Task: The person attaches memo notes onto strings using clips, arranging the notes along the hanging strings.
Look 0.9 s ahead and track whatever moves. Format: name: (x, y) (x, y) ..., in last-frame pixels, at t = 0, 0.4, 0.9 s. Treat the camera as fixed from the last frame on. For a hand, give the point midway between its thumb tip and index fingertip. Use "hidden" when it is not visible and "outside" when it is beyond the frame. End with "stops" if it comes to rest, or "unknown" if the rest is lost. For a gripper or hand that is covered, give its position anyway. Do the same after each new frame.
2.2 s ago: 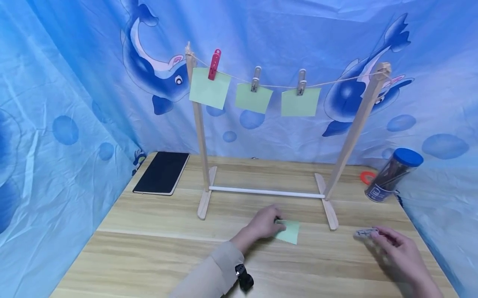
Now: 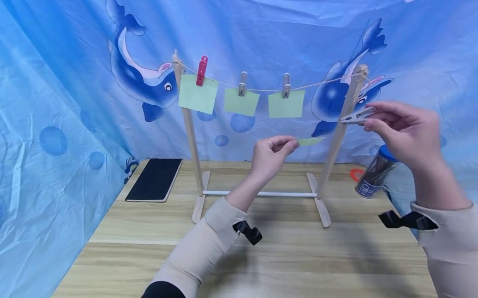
light green memo note: (309, 142) (317, 135) (324, 126)
gray clothespin clip: (356, 118) (355, 85) (343, 71)
left hand: (295, 141) (303, 121) (311, 111)
right hand: (367, 111) (363, 77) (348, 55)

